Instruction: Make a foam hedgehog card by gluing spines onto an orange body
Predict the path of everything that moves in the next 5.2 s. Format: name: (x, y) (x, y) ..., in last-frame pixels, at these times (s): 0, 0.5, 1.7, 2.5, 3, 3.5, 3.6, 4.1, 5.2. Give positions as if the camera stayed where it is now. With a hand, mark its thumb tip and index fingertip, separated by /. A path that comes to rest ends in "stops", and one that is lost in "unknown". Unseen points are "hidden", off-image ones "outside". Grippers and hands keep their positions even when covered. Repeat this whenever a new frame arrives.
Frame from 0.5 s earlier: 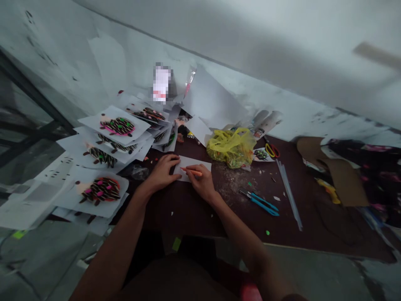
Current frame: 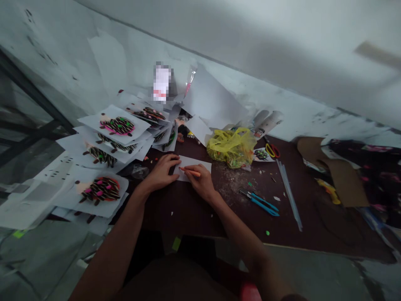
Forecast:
orange pen: (190, 171) (190, 171) (190, 171) (192, 168) (193, 169) (196, 172) (198, 172) (203, 175) (217, 174)
right hand: (185, 170)/(182, 169) (186, 171)/(183, 169) (185, 170)/(181, 170) (187, 167)/(185, 169) (188, 169)/(186, 171) (191, 171)/(189, 173) (192, 172)/(190, 175) (198, 175)/(195, 178) (212, 174)/(210, 178)

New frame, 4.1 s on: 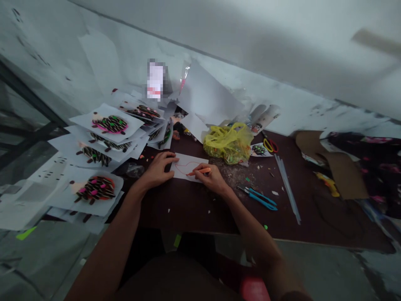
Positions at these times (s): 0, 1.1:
orange pen: (200, 171) (214, 170)
right hand: (194, 171)/(192, 174) (209, 170)/(207, 174)

